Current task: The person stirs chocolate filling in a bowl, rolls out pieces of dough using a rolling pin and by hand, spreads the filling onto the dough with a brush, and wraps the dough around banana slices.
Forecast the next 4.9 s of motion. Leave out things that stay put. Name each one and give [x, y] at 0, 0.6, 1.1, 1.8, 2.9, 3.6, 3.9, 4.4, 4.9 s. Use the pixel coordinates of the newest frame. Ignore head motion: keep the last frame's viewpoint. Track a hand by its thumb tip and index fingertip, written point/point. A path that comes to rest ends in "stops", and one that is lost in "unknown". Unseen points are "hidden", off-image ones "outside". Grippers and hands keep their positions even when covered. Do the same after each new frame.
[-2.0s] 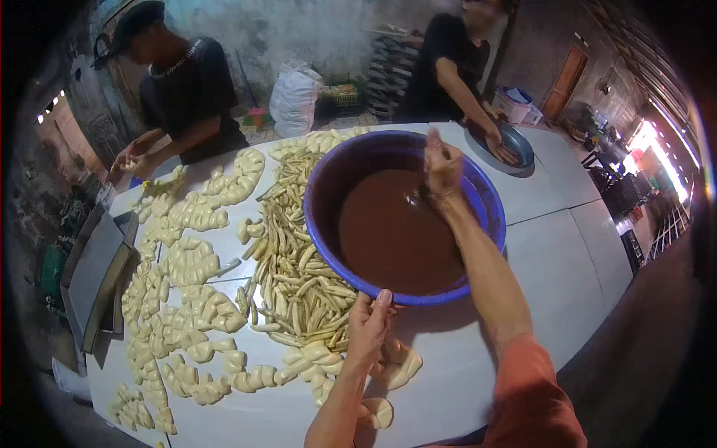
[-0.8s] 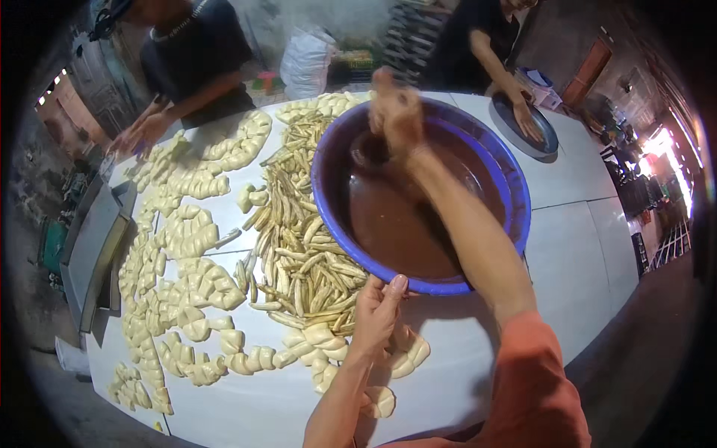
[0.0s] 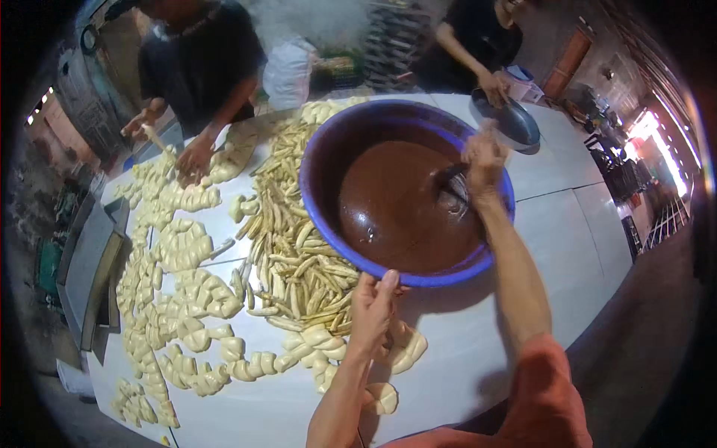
purple plastic bowl of chocolate: [406, 193] [389, 194] [394, 193] [404, 195] [387, 195] [392, 195] [390, 193] [390, 188] [373, 190]
black ladle: [450, 176] [407, 246] [389, 241] [408, 182] [427, 221] [338, 177] [421, 153] [477, 151] [290, 136]
left hand: [388, 272]/[390, 270] [374, 273]/[376, 272] [373, 274]/[377, 273] [374, 269]/[377, 268] [383, 272]/[385, 273] [383, 273]/[385, 271] [388, 271]/[390, 267] [366, 263]/[374, 269] [364, 271]/[373, 271]
right hand: [469, 137]/[464, 164] [487, 195]/[473, 225] [448, 160]/[443, 207] [437, 151]/[435, 187] [499, 158]/[487, 197] [367, 101]/[369, 145] [465, 81]/[462, 113] [532, 76]/[523, 98] [212, 78]/[225, 103]

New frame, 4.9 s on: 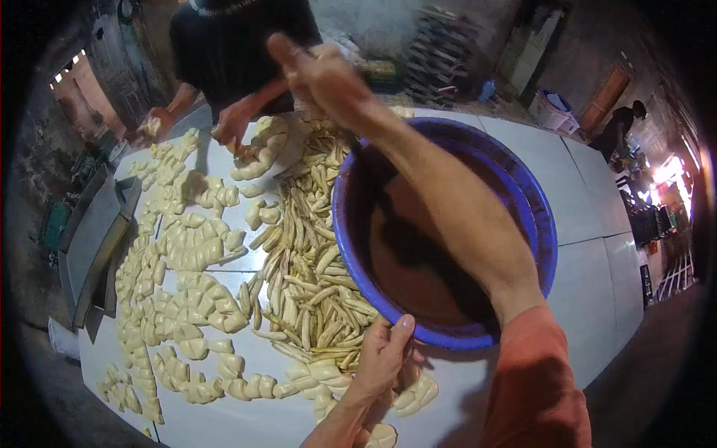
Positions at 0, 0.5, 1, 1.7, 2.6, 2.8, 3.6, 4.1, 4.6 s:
purple plastic bowl of chocolate: [445, 232] [457, 234] [450, 234] [455, 232] [463, 229] [452, 229] stops
black ladle: [352, 140] [455, 148] [520, 287] [444, 229] [485, 239] [486, 311] [537, 310] stops
left hand: [408, 314]/[416, 313] [413, 313]/[420, 315] [410, 307]/[419, 308] [410, 302]/[419, 305] [413, 298]/[417, 302] [405, 299]/[409, 304] [271, 358]/[333, 343] [209, 417]/[218, 399] [155, 410]/[151, 401]
right hand: [267, 53]/[280, 87] [460, 49]/[453, 85] [615, 229]/[587, 262] [529, 160]/[502, 200] [557, 192]/[533, 227] [573, 255]/[543, 291] [589, 293]/[601, 280] [232, 406]/[236, 406] [169, 403]/[175, 395]

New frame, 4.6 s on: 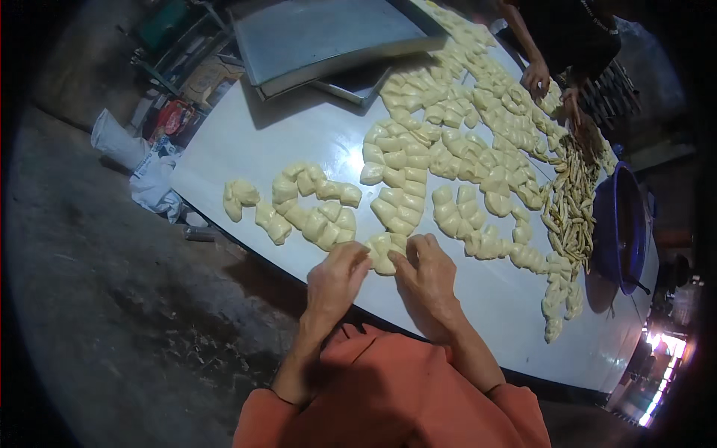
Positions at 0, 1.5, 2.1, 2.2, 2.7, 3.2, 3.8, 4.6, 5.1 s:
white rolling pin: hidden hidden hidden hidden hidden [516, 286] [507, 262] [508, 360] [572, 365]
yellow brush: hidden hidden hidden hidden hidden [513, 285] [510, 317] [502, 361] [570, 366]
dough piece: [390, 255] [447, 283] [460, 289] stops
left hand: [367, 260]/[363, 247] [383, 260]/[391, 245] [431, 299]/[450, 283] [420, 298]/[435, 284] [515, 343]/[528, 344] [557, 319]/[570, 309] [571, 312]/[587, 303] [525, 361]/[555, 338] [525, 372]/[542, 365]
right hand: [396, 254]/[410, 247] [423, 290]/[426, 284] [497, 311]/[500, 309] [516, 328]/[515, 325] [474, 372]/[470, 369] [464, 340]/[460, 337] [503, 251]/[505, 257] [484, 365]/[482, 360] [545, 385]/[554, 380]

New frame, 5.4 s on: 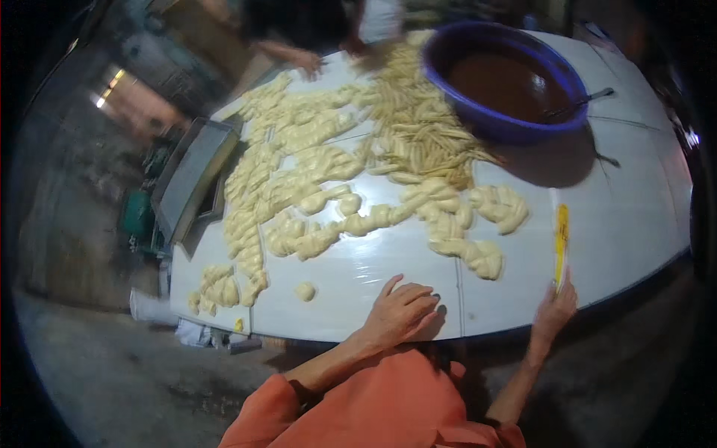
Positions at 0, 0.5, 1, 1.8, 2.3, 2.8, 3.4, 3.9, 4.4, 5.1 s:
yellow brush: [561, 244] [543, 240] stops
dough piece: [305, 292] [305, 292] [306, 284] [307, 283] [308, 282] [308, 282] [308, 282] [318, 291] [319, 288] [322, 284]
left hand: [430, 311]/[435, 300] [309, 300]/[299, 290] [314, 288]/[306, 269] [326, 236]/[318, 219] [224, 304]/[224, 299] [213, 316]/[212, 312] [261, 293]/[260, 282] [288, 302]/[288, 290] [337, 329]/[331, 295] [321, 311]/[321, 283]
right hand: [553, 282]/[568, 265] [464, 265]/[476, 246] [342, 280]/[341, 276] [329, 218]/[322, 210] [270, 319]/[260, 309] [295, 319]/[295, 307] [415, 284]/[433, 264] [321, 290]/[328, 286] [311, 315]/[319, 278] [332, 320]/[330, 292]

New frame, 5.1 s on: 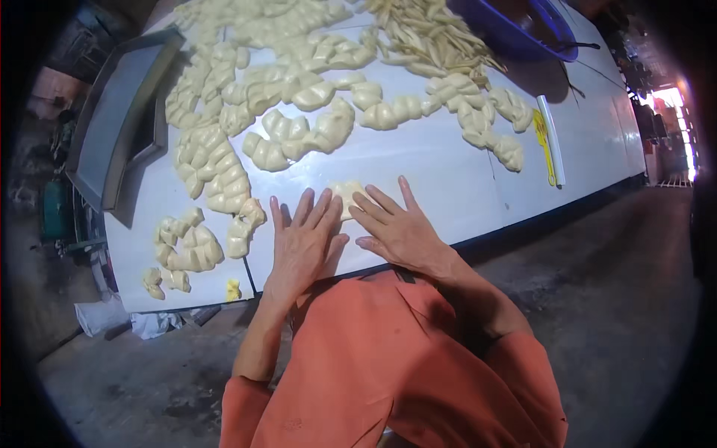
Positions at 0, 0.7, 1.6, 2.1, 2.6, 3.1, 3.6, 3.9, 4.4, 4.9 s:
white rolling pin: [551, 140] [551, 140] [523, 122] [350, 211] [340, 160] [348, 186] [373, 236] [352, 203] [333, 163] [401, 136]
left hand: [340, 235]/[336, 198] [343, 236]/[328, 193] [375, 253]/[365, 222] [335, 237]/[315, 205] [313, 153]/[285, 120] [329, 182]/[312, 144] [358, 259]/[340, 224] [334, 208]/[304, 177] [299, 146]/[276, 118] [357, 206]/[331, 169]
right hand: [360, 241]/[352, 207] [362, 238]/[357, 207] [532, 152]/[539, 138] [381, 219]/[371, 191] [353, 121]/[357, 86] [366, 178]/[361, 151] [397, 237]/[389, 214] [376, 199]/[371, 160] [372, 180]/[361, 149] [347, 220]/[343, 169]

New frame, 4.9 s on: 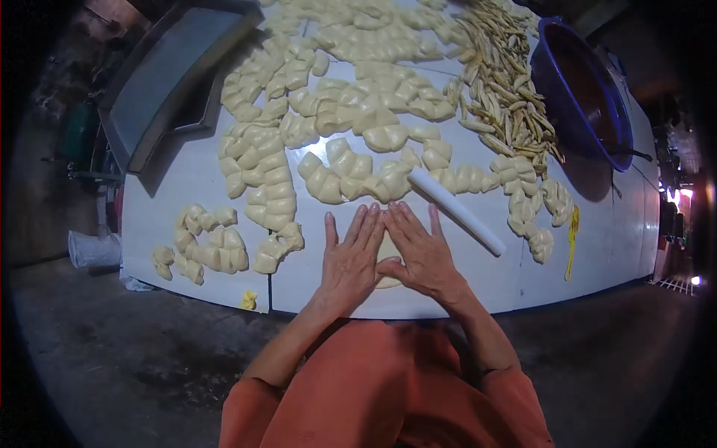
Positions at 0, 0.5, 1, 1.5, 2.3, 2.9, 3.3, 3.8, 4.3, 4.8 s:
white rolling pin: [456, 212] [456, 212] [456, 212] [456, 212] [521, 179] [525, 185] stops
dough piece: [388, 252] [387, 237] [389, 246] [389, 245] [375, 240] stops
dough piece: [490, 180] [490, 180] [490, 180] [490, 180] [490, 180] [501, 242] [468, 245] [466, 246] stops
left hand: [394, 256]/[381, 213] [391, 294]/[380, 248] [387, 308]/[375, 262] [388, 265]/[370, 218] [443, 209]/[445, 180] [461, 195]/[469, 172] [429, 252]/[436, 226] [447, 291]/[458, 254] [456, 280]/[452, 233] [459, 292]/[449, 250]
right hand: [381, 266]/[392, 217] [391, 298]/[396, 249] [396, 300]/[404, 253] [395, 250]/[404, 210] [492, 191]/[507, 167] [503, 226]/[497, 222] [462, 249]/[466, 236] [447, 273]/[469, 234] [453, 293]/[460, 247] [468, 269]/[472, 233]

